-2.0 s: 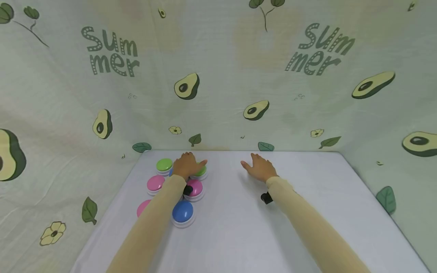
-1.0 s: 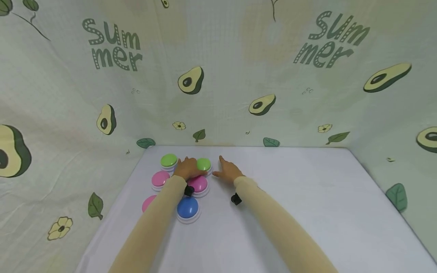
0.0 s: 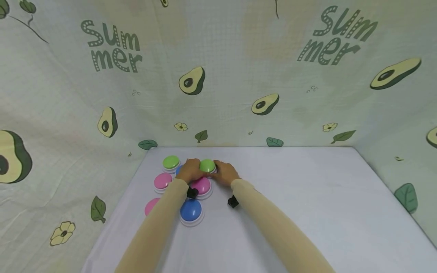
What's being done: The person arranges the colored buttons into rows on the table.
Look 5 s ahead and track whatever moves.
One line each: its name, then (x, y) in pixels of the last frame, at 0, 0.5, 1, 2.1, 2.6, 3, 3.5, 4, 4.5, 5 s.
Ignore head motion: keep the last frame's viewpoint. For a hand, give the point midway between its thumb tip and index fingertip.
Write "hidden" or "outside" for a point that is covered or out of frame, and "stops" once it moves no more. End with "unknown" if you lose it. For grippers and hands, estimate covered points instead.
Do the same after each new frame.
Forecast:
green button with white base: (208, 167) (212, 166) (227, 162) (247, 164) stops
left hand: (206, 173) (211, 172) (225, 167) (246, 166) (247, 166) (246, 166) (246, 166) (246, 169) (239, 172) (219, 176)
right hand: (212, 169) (217, 168) (232, 163) (253, 164) (254, 165) (254, 165) (254, 166) (254, 167) (246, 163) (223, 172)

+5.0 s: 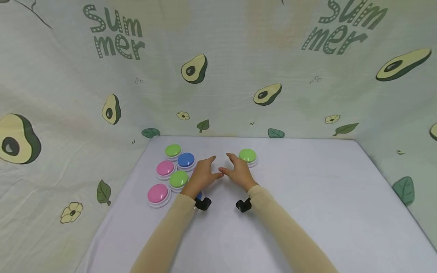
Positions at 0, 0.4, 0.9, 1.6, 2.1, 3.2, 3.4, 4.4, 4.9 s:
pink button with white base: (204, 173) (204, 173) (205, 172) (207, 172) (216, 167) (258, 156) (266, 155) (277, 157) (276, 156)
left hand: (219, 167) (205, 174) (202, 177) (204, 174) (213, 167) (254, 158) (262, 157) (273, 161) (273, 162)
right hand: (224, 162) (211, 173) (209, 175) (209, 172) (221, 167) (263, 158) (272, 157) (284, 159) (285, 158)

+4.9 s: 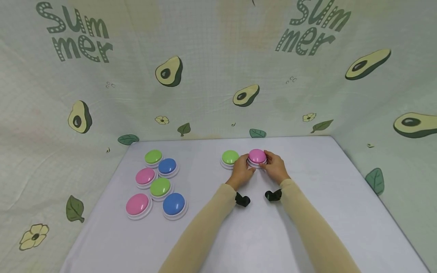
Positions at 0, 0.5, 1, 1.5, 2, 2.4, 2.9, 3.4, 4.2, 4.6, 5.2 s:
blue button with white base: (174, 205) (174, 205) (174, 205) (174, 205) (174, 205) (174, 205) (174, 205) (174, 205) (172, 206) (172, 206) (182, 198)
left hand: (254, 163) (254, 163) (254, 163) (253, 165) (245, 172) (225, 178) (184, 192) (163, 209) (165, 213) (166, 212) (176, 203)
right hand: (266, 158) (265, 158) (266, 158) (265, 159) (265, 162) (245, 165) (213, 177) (187, 195) (179, 205) (178, 204) (188, 197)

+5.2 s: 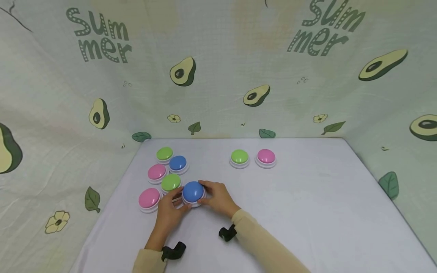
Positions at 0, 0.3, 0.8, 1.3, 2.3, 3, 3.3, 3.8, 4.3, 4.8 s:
blue button with white base: (193, 193) (205, 189) (233, 180) (261, 171) (295, 161) stops
left hand: (186, 199) (198, 195) (226, 186) (256, 175) (291, 167) (292, 166) (292, 165) (292, 165) (292, 165) (290, 172)
right hand: (198, 193) (210, 191) (239, 182) (269, 174) (304, 164) (303, 162) (303, 162) (303, 160) (303, 160) (303, 165)

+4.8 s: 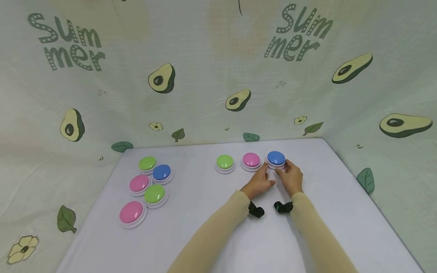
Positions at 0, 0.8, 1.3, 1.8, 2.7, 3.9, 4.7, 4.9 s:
blue button with white base: (162, 173) (162, 173) (162, 173) (162, 173) (173, 176) (202, 180) (234, 180) (246, 179)
left hand: (274, 173) (251, 191) (210, 184) (167, 175) (168, 179) (195, 185) (228, 186) (239, 186)
right hand: (285, 166) (255, 178) (215, 184) (194, 190) (192, 190) (207, 183) (242, 182) (255, 182)

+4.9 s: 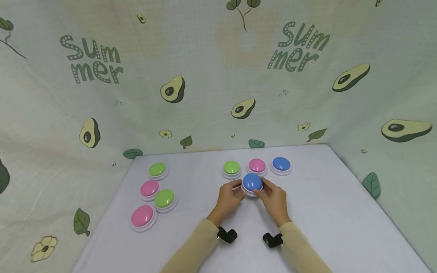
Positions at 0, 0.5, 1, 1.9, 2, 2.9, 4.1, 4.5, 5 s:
blue button with white base: (252, 184) (274, 182) (295, 183) (307, 181) (307, 180) (308, 177) (306, 169) stops
left hand: (245, 189) (268, 188) (290, 190) (304, 189) (304, 189) (305, 190) (302, 187) (299, 189) (285, 190)
right hand: (261, 186) (284, 186) (304, 190) (319, 189) (318, 188) (319, 190) (304, 183) (303, 181) (289, 182)

